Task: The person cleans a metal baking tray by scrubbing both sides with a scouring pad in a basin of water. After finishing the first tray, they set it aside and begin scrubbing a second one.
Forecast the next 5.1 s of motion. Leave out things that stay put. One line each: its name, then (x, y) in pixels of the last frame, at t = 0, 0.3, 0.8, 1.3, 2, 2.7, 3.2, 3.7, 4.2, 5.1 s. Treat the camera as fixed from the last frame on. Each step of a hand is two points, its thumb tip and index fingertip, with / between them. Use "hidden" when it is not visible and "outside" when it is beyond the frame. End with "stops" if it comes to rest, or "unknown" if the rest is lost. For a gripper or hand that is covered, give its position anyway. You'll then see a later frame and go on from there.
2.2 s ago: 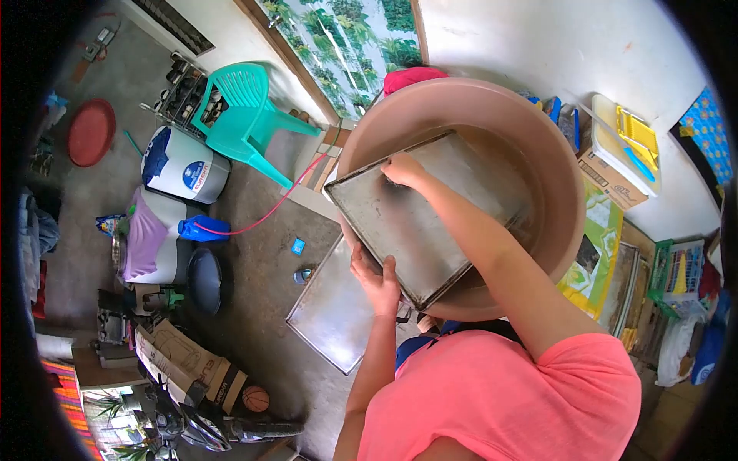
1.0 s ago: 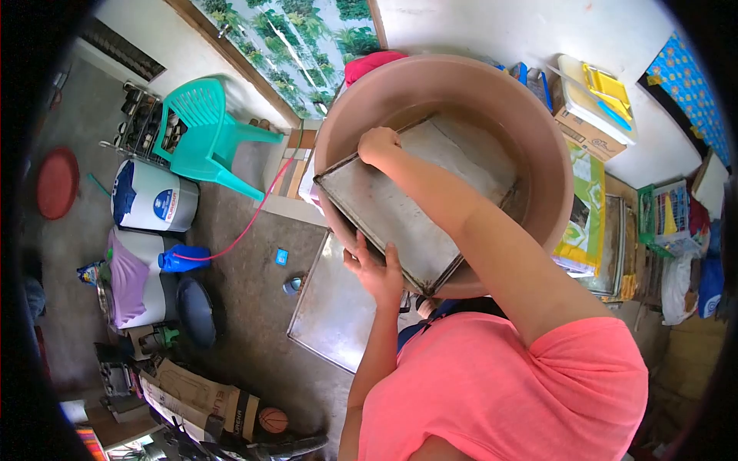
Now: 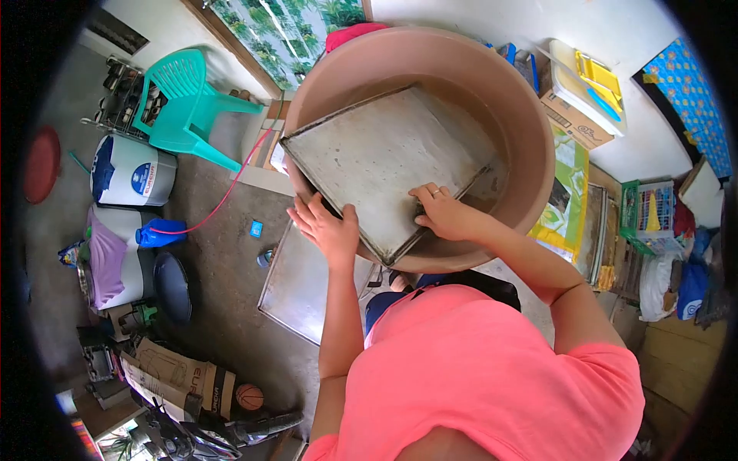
steel wool scouring pad: (419, 211) (406, 230) (397, 232) (371, 251) (392, 254) (395, 243) (429, 196) (438, 185) (454, 179) hidden
left hand: (346, 206)/(315, 195) (341, 196)/(316, 191) (338, 194)/(321, 198) stops
right hand: (420, 223)/(413, 196) (413, 238)/(398, 220) (401, 239)/(394, 230) (381, 257)/(374, 247) (400, 253)/(392, 250) (402, 249)/(395, 243) (431, 199)/(430, 195) (443, 182)/(441, 180) (463, 180)/(457, 172) (454, 211)/(450, 205)

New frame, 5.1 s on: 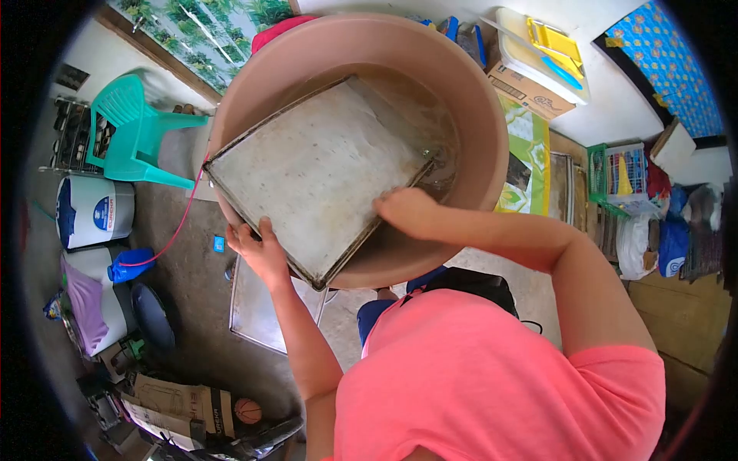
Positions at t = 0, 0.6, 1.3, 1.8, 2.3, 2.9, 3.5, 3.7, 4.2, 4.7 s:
metal baking tray: (321, 176) (320, 179) (318, 180) (315, 176) (317, 173) (325, 173) (321, 163) (310, 143) (320, 108) (321, 110)
steel wool scouring pad: hidden hidden (377, 224) (398, 192) hidden hidden (423, 116) (415, 111) (418, 90) (413, 122)
left hand: (265, 219)/(253, 221) (266, 218)/(253, 225) (266, 216)/(252, 222) (266, 215)/(250, 218) (261, 217)/(247, 222) (261, 217)/(250, 222) (240, 193)/(237, 197) (207, 149)/(206, 153) (234, 47)/(226, 43) (268, 65)/(254, 49)
right hand: (397, 213)/(392, 208) (380, 252)/(374, 241) (387, 227)/(375, 221) (402, 189)/(396, 184) (423, 157)/(421, 156) (402, 187)/(399, 186) (427, 121)/(422, 111) (420, 116)/(415, 105) (419, 100)/(423, 69) (420, 124)/(416, 97)

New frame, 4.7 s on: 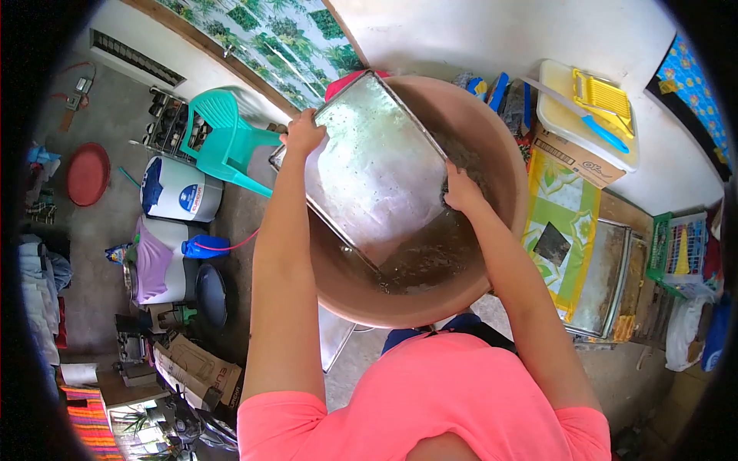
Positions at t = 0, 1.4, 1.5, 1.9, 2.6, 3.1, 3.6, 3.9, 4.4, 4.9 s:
metal baking tray: (363, 171) (333, 173) (331, 171) (323, 174) (334, 169) (334, 177) (336, 149) (339, 147) (336, 181) (345, 137)
steel wool scouring pad: (446, 188) (441, 177) (433, 183) (381, 239) (342, 254) (407, 213) (433, 153) (436, 131) (415, 111) (386, 45)
left hand: (322, 127)/(313, 111) (294, 202)/(299, 203) (293, 202)/(297, 201) (296, 203)/(303, 205) (302, 201)/(307, 199) (296, 204)/(303, 204) (287, 202)/(297, 198) (283, 209)/(292, 198) (305, 144)/(274, 118) (300, 87)/(286, 98)
right hand: (452, 191)/(452, 163) (438, 181)/(442, 165) (432, 187)/(437, 172) (390, 238)/(388, 234) (345, 248)/(340, 243) (411, 214)/(410, 204) (431, 147)/(436, 140) (430, 122)/(437, 113) (408, 108)/(412, 94) (379, 36)/(385, 21)

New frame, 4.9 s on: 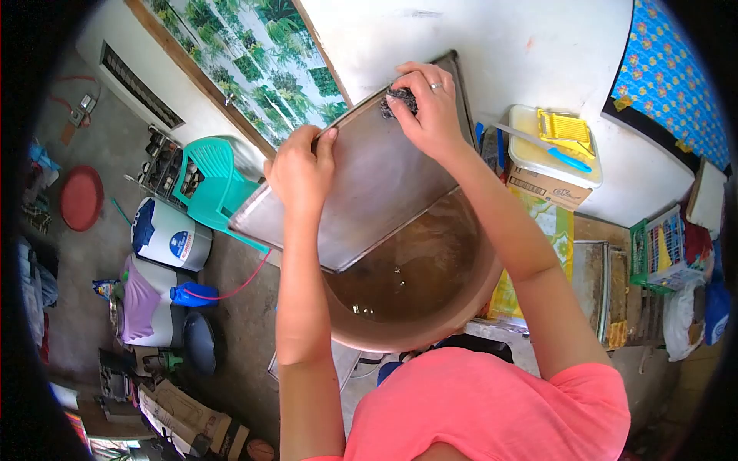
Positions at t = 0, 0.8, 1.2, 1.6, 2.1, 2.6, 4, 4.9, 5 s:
metal baking tray: (367, 173) (370, 194) (379, 196) (397, 219) (398, 224) (399, 231) (393, 226) stops
steel wool scouring pad: (399, 104) (331, 196) (314, 186) (368, 133) (344, 177) hidden (439, 136) (346, 125) (358, 128)
left hand: (332, 132)/(318, 140) (304, 226)/(308, 236) (313, 214)/(311, 217) (338, 201)/(329, 206) (339, 205)/(332, 215) (338, 216)/(331, 223) (335, 217)/(333, 223) (332, 215)/(332, 219) (330, 213)/(330, 217)
right hand: (394, 97)/(399, 86) (333, 208)/(334, 180) (316, 192)/(313, 172) (365, 134)/(372, 123) (351, 173)/(350, 166) (354, 156)/(350, 147) (436, 134)/(438, 127) (349, 138)/(343, 130) (344, 165)/(340, 159)

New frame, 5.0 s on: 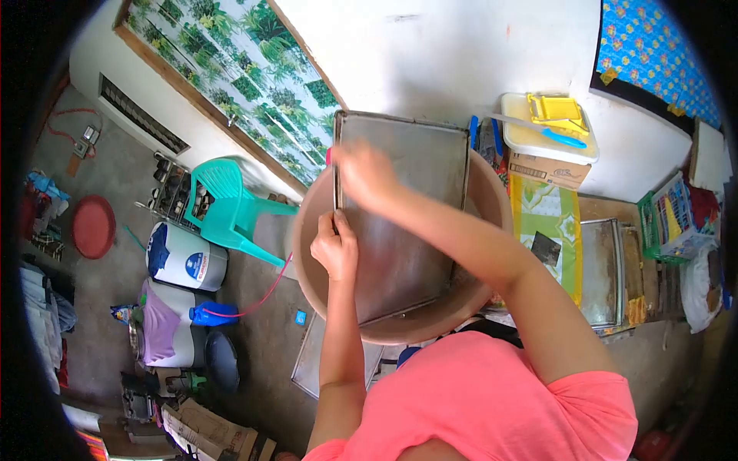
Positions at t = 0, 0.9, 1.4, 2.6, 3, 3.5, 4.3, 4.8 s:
metal baking tray: (398, 217) (395, 212) (395, 194) (356, 270) (361, 271) (365, 266) stops
steel wool scouring pad: (355, 129) (438, 150) (471, 161) (446, 224) (405, 231) (402, 230) (417, 212) (408, 210)
left hand: (337, 210)/(338, 214) (335, 209)/(337, 216) (324, 195)/(330, 207) (286, 277)/(304, 263) (295, 275)/(306, 268) (317, 281)/(299, 269) stops
right hand: (345, 164)/(341, 159) (393, 130)/(391, 121) (466, 152)/(466, 142) (438, 224)/(444, 208) (402, 229)/(405, 217) (397, 222)/(406, 218) (412, 207)/(414, 203) (381, 272)/(386, 268)

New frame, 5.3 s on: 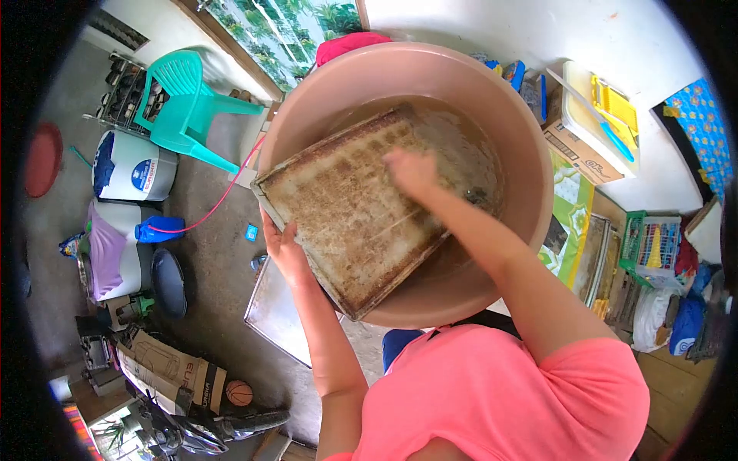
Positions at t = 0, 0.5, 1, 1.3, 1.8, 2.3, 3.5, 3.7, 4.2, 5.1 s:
steel wool scouring pad: (411, 138) (401, 132) (415, 127) (413, 135) (409, 149) (406, 163) hidden hidden hidden hidden
right hand: (391, 161)/(397, 162) (386, 131)/(399, 131) (402, 127)/(412, 127) (327, 165)/(338, 160) (330, 155)/(337, 147) (400, 160)/(410, 153) (399, 197)/(404, 193) (384, 184)/(388, 183) (302, 201)/(303, 192) (343, 141)/(340, 139)

